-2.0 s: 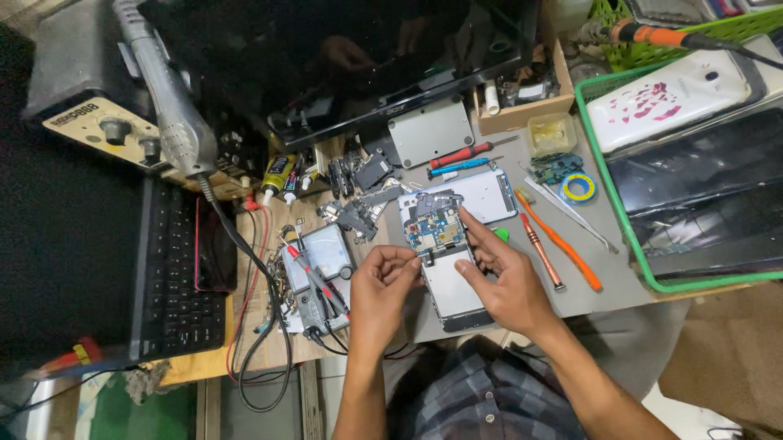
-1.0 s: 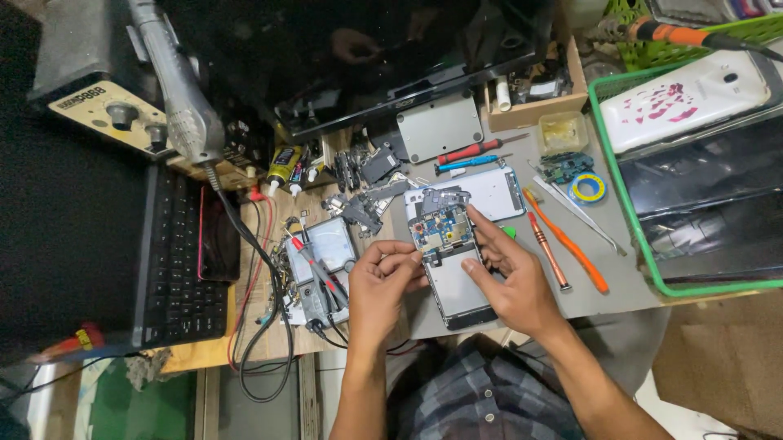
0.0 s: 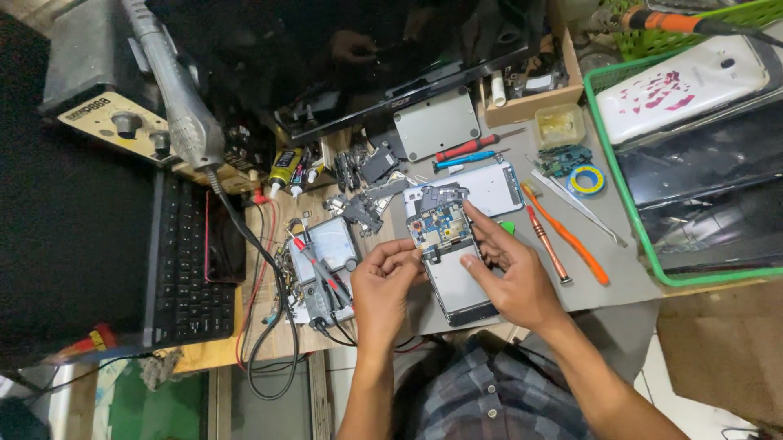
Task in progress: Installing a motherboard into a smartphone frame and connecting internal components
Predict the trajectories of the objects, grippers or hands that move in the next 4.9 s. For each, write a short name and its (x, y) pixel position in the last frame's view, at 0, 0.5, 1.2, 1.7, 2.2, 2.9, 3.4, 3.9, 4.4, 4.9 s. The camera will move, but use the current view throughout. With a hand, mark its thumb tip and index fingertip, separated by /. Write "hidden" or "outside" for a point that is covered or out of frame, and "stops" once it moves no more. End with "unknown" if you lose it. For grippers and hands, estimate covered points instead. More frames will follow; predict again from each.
left hand: (420, 255)/(413, 244) (420, 253)/(414, 243) (422, 256)/(413, 243) (426, 257)/(415, 246) (424, 259)/(415, 248) (423, 262)/(417, 250) (423, 261)/(416, 248) (442, 261)/(415, 242) (452, 268)/(413, 235) (450, 271)/(412, 234)
right hand: (467, 259)/(468, 202) (468, 258)/(468, 200) (468, 259)/(465, 201) (468, 259)/(467, 200) (470, 259)/(466, 201) (466, 259)/(464, 201) (465, 259)/(463, 201) (465, 258)/(461, 202) (456, 258)/(458, 203) (448, 259)/(450, 204)

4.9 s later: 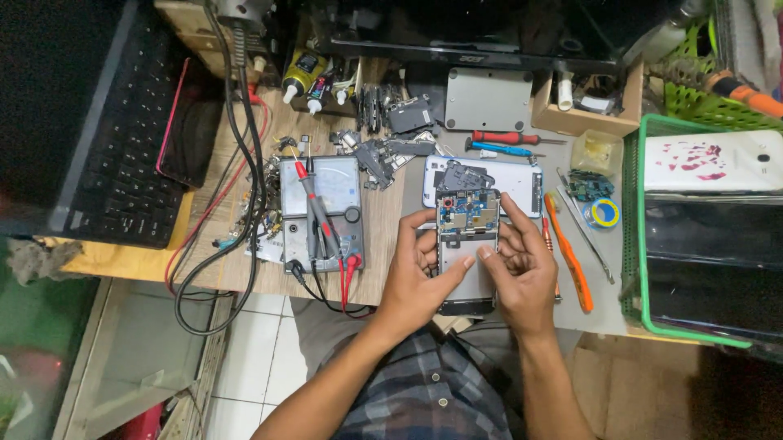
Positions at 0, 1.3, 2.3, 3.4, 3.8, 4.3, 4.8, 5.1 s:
left hand: (471, 261)/(440, 209) (466, 252)/(436, 211) (476, 272)/(452, 203) (477, 280)/(459, 207) (483, 282)/(461, 208) (479, 280)/(458, 209) (480, 283)/(455, 209) (473, 267)/(453, 209)
right hand: (479, 249)/(504, 194) (485, 241)/(488, 225) (493, 238)/(516, 241) (497, 235)/(498, 219) (498, 237)/(481, 202) (505, 240)/(491, 212) (494, 239)/(475, 194) (530, 239)/(567, 195)

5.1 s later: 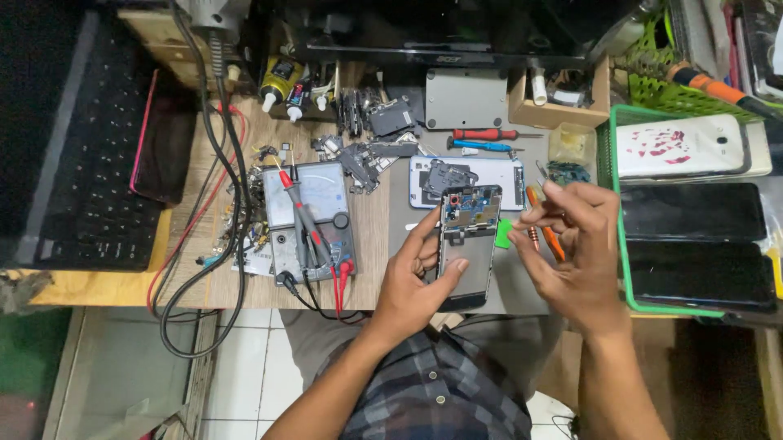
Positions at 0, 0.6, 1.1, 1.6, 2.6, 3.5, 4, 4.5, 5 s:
left hand: (464, 264)/(440, 208) (461, 263)/(440, 205) (468, 269)/(443, 212) (469, 274)/(444, 216) (467, 275)/(443, 219) (467, 273)/(441, 219) (467, 247)/(435, 222) (464, 240)/(434, 226) (462, 245)/(430, 225)
right hand: (518, 232)/(552, 188) (497, 234)/(521, 192) (538, 254)/(583, 203) (547, 264)/(570, 216) (552, 263)/(572, 233) (520, 255)/(536, 232) (479, 259)/(495, 237) (548, 262)/(561, 219) (558, 247)/(548, 215)

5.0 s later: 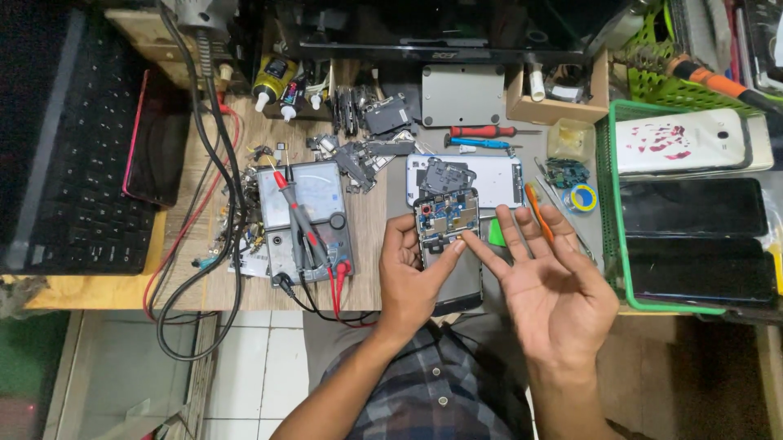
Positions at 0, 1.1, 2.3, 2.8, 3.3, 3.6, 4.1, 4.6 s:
left hand: (460, 244)/(428, 224) (452, 241)/(429, 222) (457, 243)/(430, 223) (459, 245)/(430, 223) (459, 244)/(429, 221) (458, 242)/(429, 221) (461, 242)/(434, 215) (461, 241)/(430, 201)
right hand: (558, 245)/(547, 213) (507, 234)/(514, 210) (463, 230)/(459, 234) (499, 222)/(493, 213) (500, 222)/(498, 215) (495, 232)/(518, 204) (483, 231)/(500, 201) (505, 229)/(501, 196)

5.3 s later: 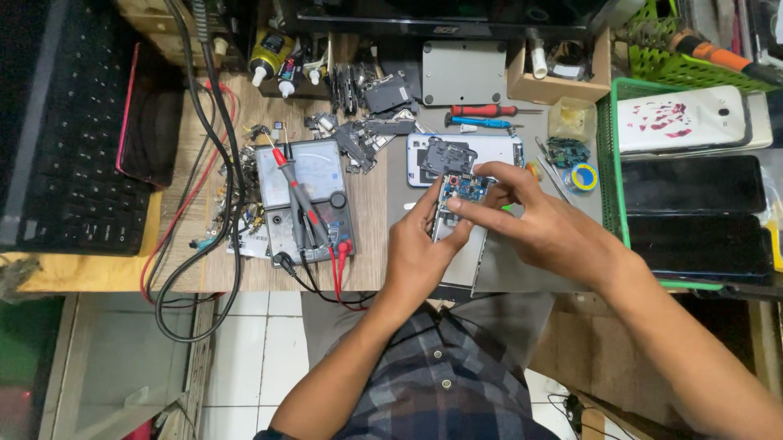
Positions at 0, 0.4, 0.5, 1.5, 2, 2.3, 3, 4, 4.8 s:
opened smartphone frame with blue motherboard: (460, 235) (459, 239) (458, 238) (458, 239) (460, 240) (461, 239) (462, 240) (464, 241) (464, 256)
left hand: (468, 221)/(442, 175) (462, 236)/(442, 179) (462, 228)/(442, 178) (467, 229)/(443, 183) (469, 226)/(445, 178) (473, 224)/(445, 179) (466, 229)/(446, 179) (477, 227)/(441, 182) (480, 242)/(463, 193)
right hand: (507, 211)/(456, 209) (516, 216)/(442, 220) (515, 219)/(448, 213) (499, 226)/(453, 205) (498, 229)/(458, 202) (510, 221)/(477, 184) (500, 227)/(457, 217) (515, 219)/(509, 217) (532, 213)/(525, 196)

